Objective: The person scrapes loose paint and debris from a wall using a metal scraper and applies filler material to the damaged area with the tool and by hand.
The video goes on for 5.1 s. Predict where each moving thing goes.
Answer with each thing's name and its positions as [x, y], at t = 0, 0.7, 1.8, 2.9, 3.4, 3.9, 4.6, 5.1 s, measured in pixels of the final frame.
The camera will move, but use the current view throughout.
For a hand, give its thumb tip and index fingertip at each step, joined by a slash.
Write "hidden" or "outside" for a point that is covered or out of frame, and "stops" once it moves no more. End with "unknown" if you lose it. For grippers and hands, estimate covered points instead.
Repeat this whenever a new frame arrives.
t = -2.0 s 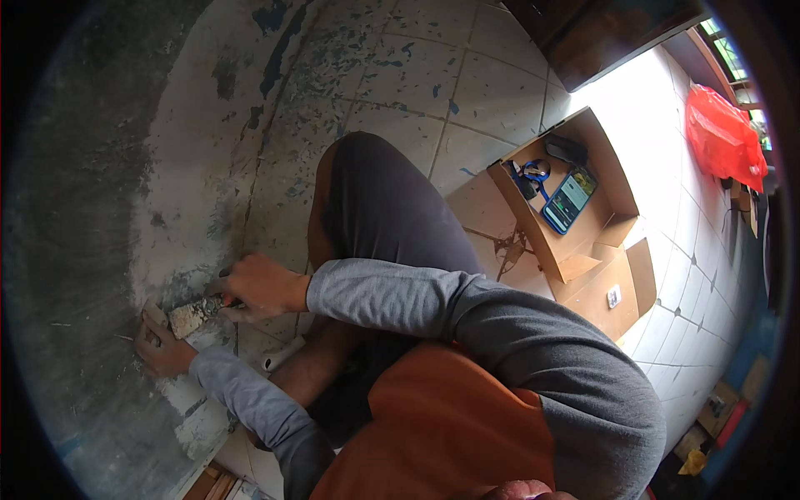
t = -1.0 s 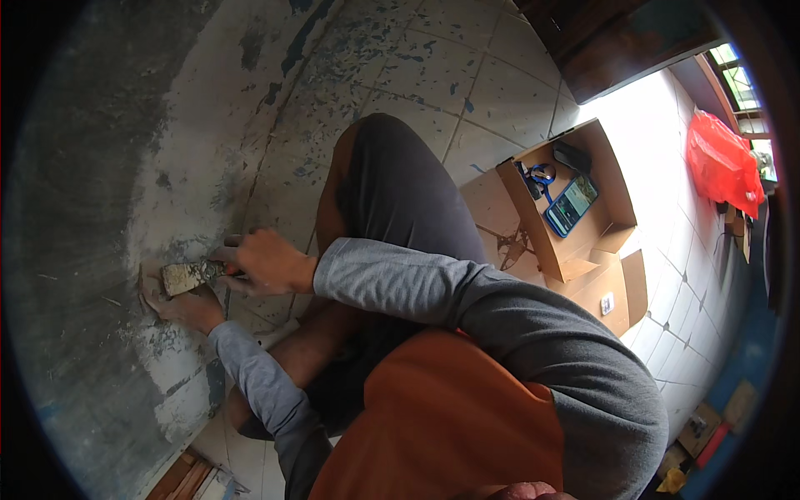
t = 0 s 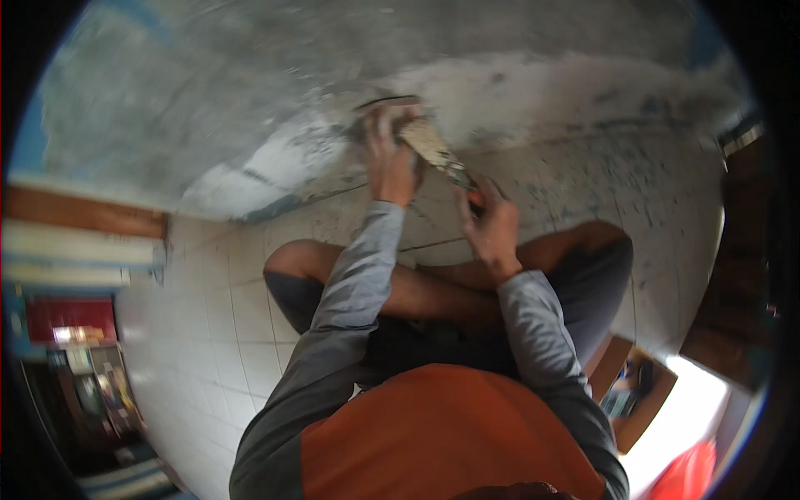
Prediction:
metal scraper with orange and black handle: [442, 160] [422, 150] [426, 157] [428, 152] [428, 155] [417, 148] [414, 141] [410, 110]
folded piece of sandpaper: [392, 110] [394, 109] [411, 132] [410, 120] [402, 117] [399, 111] [402, 113] [376, 94]
left hand: [417, 153]/[408, 118] [414, 158]/[409, 146] [427, 161]/[437, 160] [426, 147]/[439, 152] [400, 145]/[390, 126] [398, 158]/[381, 136] [419, 146]/[427, 145] [413, 115]/[425, 119]
right hand: [456, 191]/[466, 171] [434, 185]/[442, 154] [434, 193]/[451, 162] [432, 183]/[445, 158] [433, 181]/[433, 184] [428, 175]/[431, 185] [418, 182]/[423, 166] [422, 159]/[427, 140]

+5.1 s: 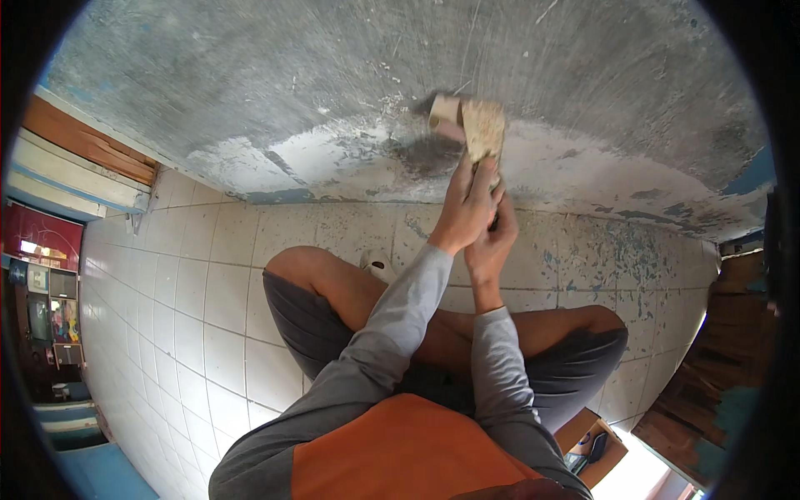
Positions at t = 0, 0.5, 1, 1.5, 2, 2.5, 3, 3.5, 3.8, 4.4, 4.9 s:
metal scraper with orange and black handle: [484, 150] [481, 168] [464, 190] [465, 202] [473, 195] [473, 189] [471, 185] [483, 168] [479, 176] [476, 181] [474, 173]
folded piece of sandpaper: [455, 117] [457, 141] [455, 147] [446, 152] [463, 154] [469, 155] [474, 153] stops
left hand: [490, 160]/[497, 166] [481, 171]/[477, 170] [433, 151]/[438, 151] [434, 148]/[422, 139] [447, 157]/[439, 154] [479, 182]/[490, 197] [478, 182]/[484, 203] [491, 169]/[498, 192] [482, 170]/[483, 176] stops
right hand: [474, 203]/[484, 185] [478, 212]/[481, 204] [470, 224]/[467, 230] [469, 236]/[467, 252] [477, 227]/[471, 238] [475, 229]/[474, 226] [468, 227]/[462, 227] [479, 216]/[475, 212] [479, 216]/[475, 216] [474, 221]/[469, 222] [469, 221]/[468, 216]

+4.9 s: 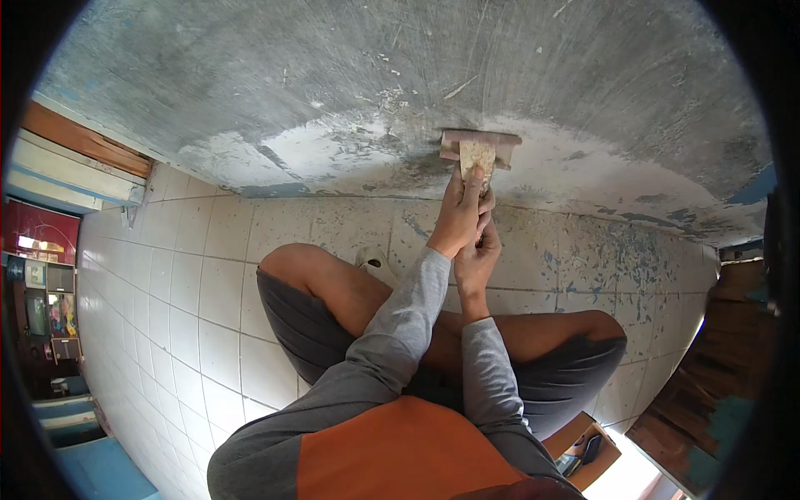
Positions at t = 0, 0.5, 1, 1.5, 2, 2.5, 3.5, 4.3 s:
metal scraper with orange and black handle: [476, 172] [478, 171] [480, 173] [467, 188] [475, 176] [477, 164] [475, 182] [474, 172]
folded piece of sandpaper: [479, 145] [482, 147] [483, 152] [470, 167] [478, 154] [480, 141] [481, 151] [481, 143]
left hand: [481, 167]/[489, 176] [483, 169]/[491, 172] [486, 172]/[493, 177] [474, 186]/[478, 185] [482, 177]/[486, 178] [485, 167]/[490, 174] [475, 167]/[475, 159] [477, 156]/[480, 152]
right hand: [469, 221]/[468, 216] [479, 223]/[472, 217] [480, 226]/[477, 221] [469, 233]/[462, 236] [477, 228]/[466, 231] [480, 220]/[470, 220] [477, 225]/[465, 238] [480, 218]/[466, 234]

